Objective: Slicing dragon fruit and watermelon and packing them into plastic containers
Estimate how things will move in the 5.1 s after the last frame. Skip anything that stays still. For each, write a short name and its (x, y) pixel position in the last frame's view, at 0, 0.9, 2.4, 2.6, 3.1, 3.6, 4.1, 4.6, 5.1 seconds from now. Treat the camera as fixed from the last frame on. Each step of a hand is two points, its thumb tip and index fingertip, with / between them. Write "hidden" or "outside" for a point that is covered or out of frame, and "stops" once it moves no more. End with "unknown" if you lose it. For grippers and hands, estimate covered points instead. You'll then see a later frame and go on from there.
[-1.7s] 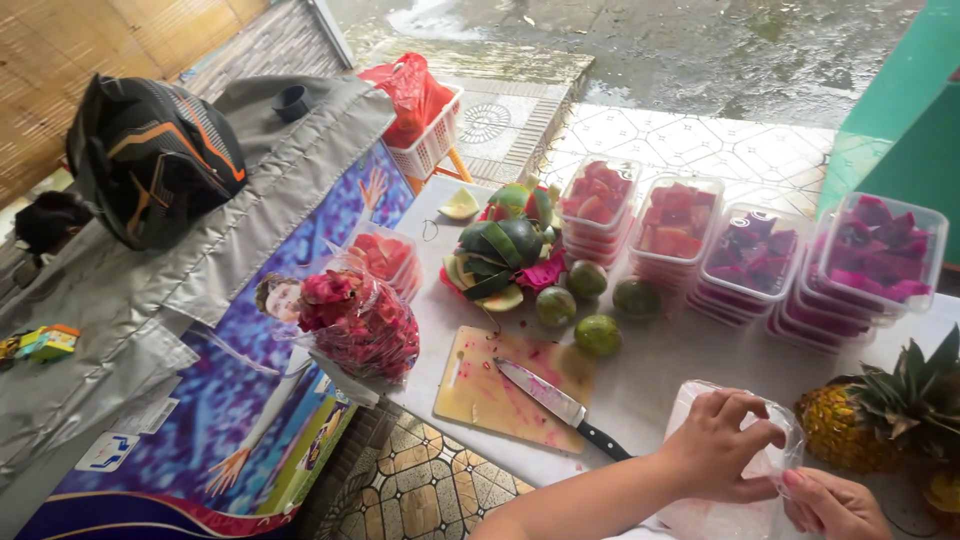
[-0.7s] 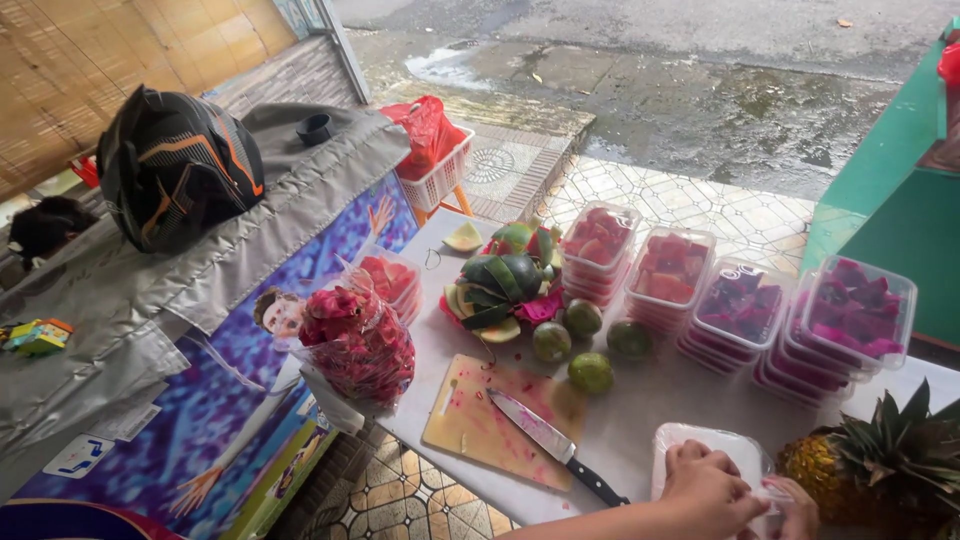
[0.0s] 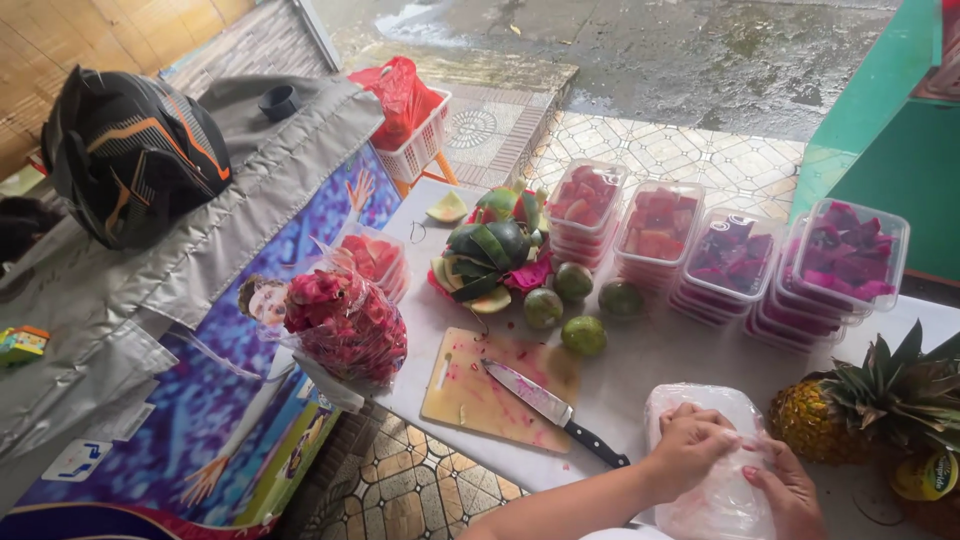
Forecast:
stack of translucent plastic lids: (710, 457) (710, 457) (720, 436) (721, 440) (715, 444) (735, 446) (748, 424) stops
clear plastic wrapping bag: (727, 450) (715, 420) (681, 489) (681, 493) (676, 495) (676, 496) (688, 493) stops
left hand: (728, 421)/(719, 428) (610, 374)/(617, 411) (638, 401)/(647, 410) (639, 409)/(645, 406) (636, 374)/(676, 407) (646, 389)/(647, 414) (670, 391)/(666, 404) (660, 382)/(663, 399) (660, 382)/(663, 398)
right hand: (754, 473)/(760, 444) (819, 415)/(811, 409) (801, 501)/(783, 481) (775, 501)/(784, 480) (820, 484)/(785, 453) (838, 510)/(816, 498) (885, 500)/(812, 482) (843, 503)/(801, 491) (858, 495)/(823, 487)

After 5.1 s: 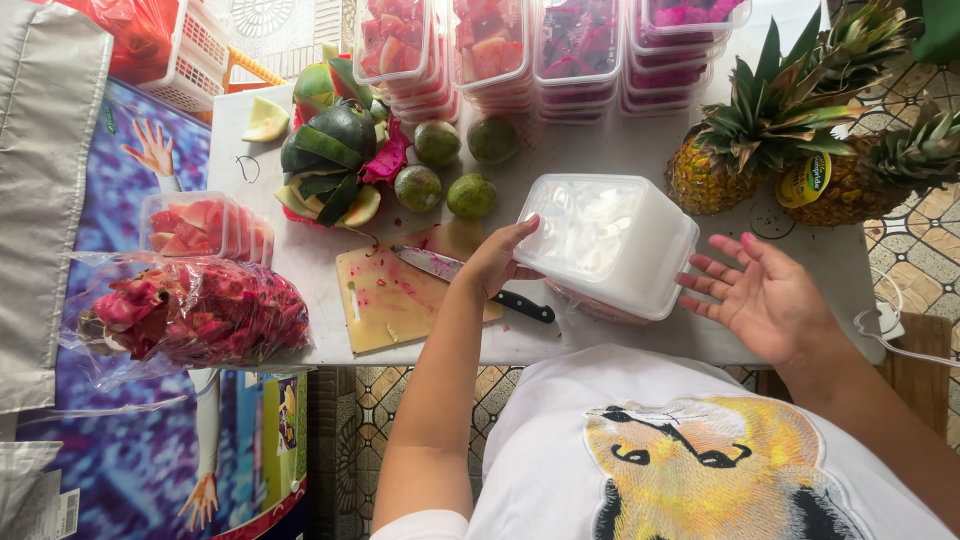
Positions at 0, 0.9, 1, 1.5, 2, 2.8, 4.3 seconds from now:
stack of translucent plastic lids: (605, 240) (606, 243) (605, 244) (600, 241) (622, 250) (806, 321) (791, 274)
left hand: (539, 218)/(552, 230) (540, 219)/(550, 229) (541, 220)/(550, 229) (535, 217)/(546, 224) (567, 224)/(560, 215) (743, 341)/(727, 279) (526, 251)/(535, 257)
right hand: (744, 237)/(715, 242) (710, 243)/(692, 253) (711, 242)/(695, 255) (719, 240)/(693, 239) (734, 225)/(684, 231) (838, 252)/(806, 253) (686, 251)/(688, 219)

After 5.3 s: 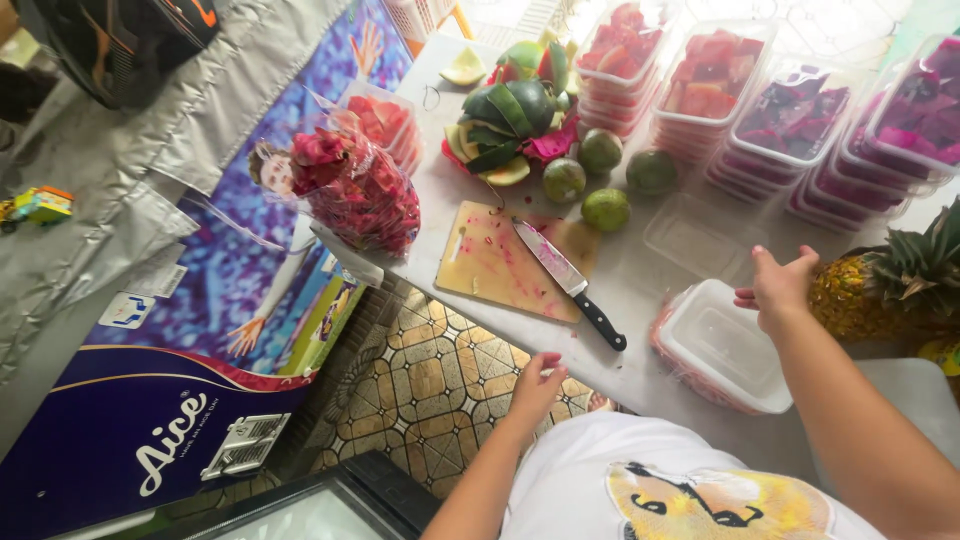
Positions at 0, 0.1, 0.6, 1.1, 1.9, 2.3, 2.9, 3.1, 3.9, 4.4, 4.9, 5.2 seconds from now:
small watermelon wedge: hidden hidden hidden hidden hidden (571, 30) (483, 143) (451, 192) (478, 201) (477, 200) (484, 214) (477, 216)
left hand: (565, 367)/(562, 358) (549, 377)/(548, 368) (520, 341)/(513, 328) (523, 85)/(518, 63) (570, 103)/(570, 52) (575, 36)/(558, 12) (456, 134)/(487, 133) (418, 175)/(455, 175) (449, 188)/(472, 178) (449, 190)/(471, 180) (458, 206)/(489, 202) (453, 219)/(470, 210)
right hand: (759, 245)/(799, 247) (747, 252)/(787, 245) (667, 319)/(665, 300) (621, 276)/(638, 250) (619, 309)/(622, 297) (606, 313)/(606, 302) (592, 332)/(598, 317) (601, 326)/(606, 314) (613, 331)/(618, 311) (602, 323)/(603, 311) (596, 318)/(600, 315) (587, 313)/(594, 315)

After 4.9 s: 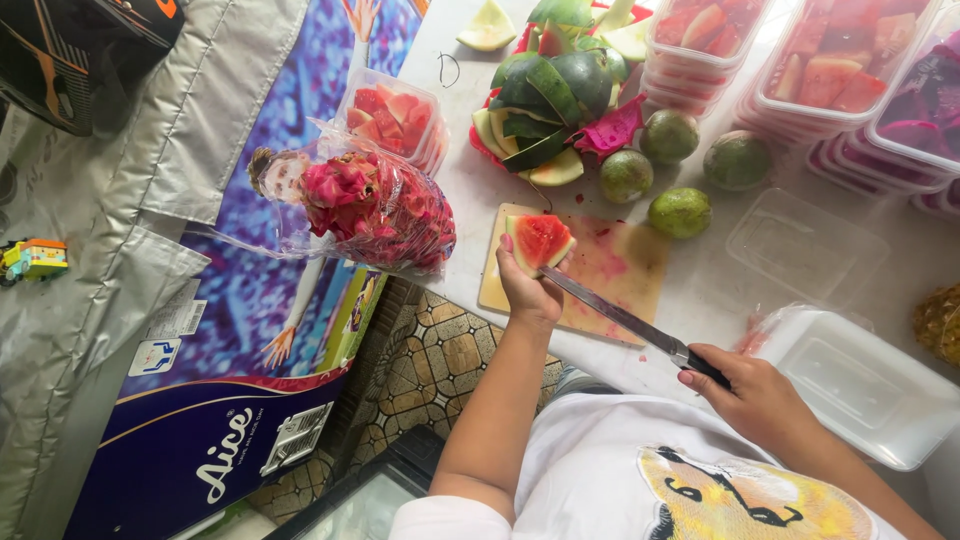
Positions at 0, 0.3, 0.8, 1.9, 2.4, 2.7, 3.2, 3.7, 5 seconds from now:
black-handled kitchen knife: (648, 334) (641, 332) (633, 323) (627, 320) (638, 311) (643, 311) (648, 306) (640, 320) (690, 322)
small watermelon wedge: (537, 241) (527, 242) (528, 230) (527, 243) (524, 256) (529, 257) (528, 262) (537, 255) (543, 301)
left hand: (506, 236)/(541, 225) (500, 251)/(517, 232) (498, 235)/(492, 221) (491, 230)/(510, 226) (494, 225)/(549, 223) (501, 227)/(548, 225) (509, 228)/(536, 237) (498, 240)/(529, 225) (531, 273)/(552, 269)
right hand: (686, 375)/(686, 362) (676, 371)/(680, 365) (664, 364)/(663, 347) (665, 354)/(664, 331) (675, 351)/(683, 326) (680, 350)/(687, 323) (686, 341)/(691, 314) (673, 359)/(677, 342) (741, 350)/(745, 320)

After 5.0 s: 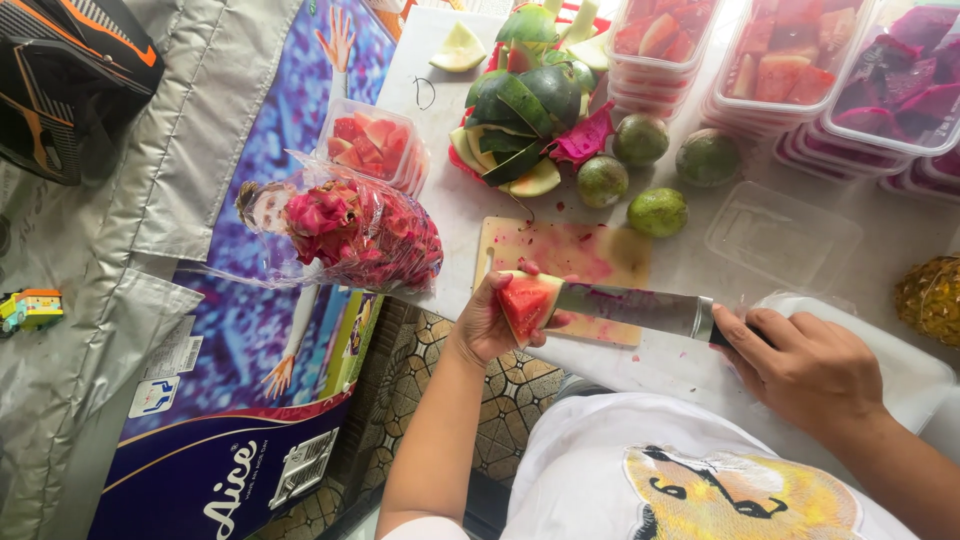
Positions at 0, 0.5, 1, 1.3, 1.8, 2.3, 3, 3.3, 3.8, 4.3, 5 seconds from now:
black-handled kitchen knife: (672, 314) (679, 319) (703, 311) (732, 323) (800, 354) (831, 330) (837, 338) (848, 348) (890, 334) (769, 318) (705, 325)
small watermelon wedge: (526, 305) (527, 332) (526, 340) (571, 275) (699, 256) (741, 235) (740, 249) (738, 249) (739, 217) hidden hidden
left hand: (513, 279)/(533, 273) (544, 316)/(542, 323) (546, 326)/(565, 335) (539, 233)/(601, 244) (706, 199)/(737, 241) (732, 163)/(785, 229) (738, 190)/(765, 260) (744, 195)/(753, 241) (767, 220)/(752, 230) (576, 108)/(577, 104) (597, 63)/(574, 25)
right hand: (721, 337)/(722, 307) (730, 343)/(735, 312) (771, 316)/(756, 299) (798, 380)/(791, 347) (860, 418)/(853, 394) (867, 369)/(878, 390) (874, 364)/(854, 388) (888, 376)/(866, 401) (930, 389)/(892, 396) (806, 361)/(777, 368) (729, 376)/(730, 358)

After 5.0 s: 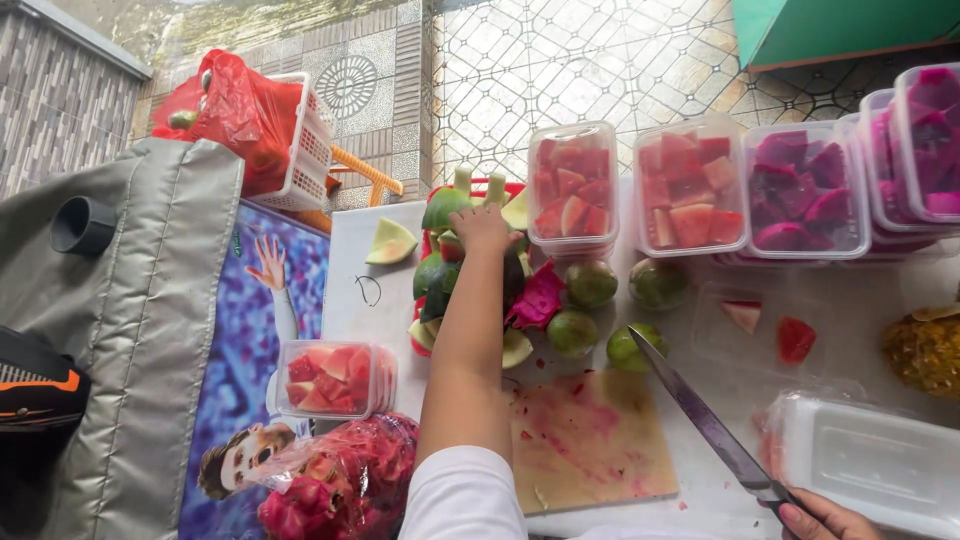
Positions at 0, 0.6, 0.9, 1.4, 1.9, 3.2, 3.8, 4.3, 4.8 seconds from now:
black-handled kitchen knife: (732, 450) (716, 453) (713, 454) (716, 456) (708, 461) (919, 469) (893, 492) (888, 518) (885, 506)
watermelon wedge with green rind: hidden hidden hidden hidden (412, 231) (738, 402) (733, 392) (746, 380) (743, 376)
left hand: (522, 232)/(489, 206) (494, 222)/(456, 245) (487, 228)/(450, 247) (485, 235)/(456, 254) (392, 209)/(404, 227) (682, 382)/(750, 358) (687, 376)/(764, 375) (700, 360)/(742, 347) (699, 362)/(740, 350)
right hand: (786, 508)/(774, 481) (766, 508)/(749, 494) (771, 514)/(761, 496) (774, 514)/(763, 494) (765, 515)/(750, 496) outside outside outside outside

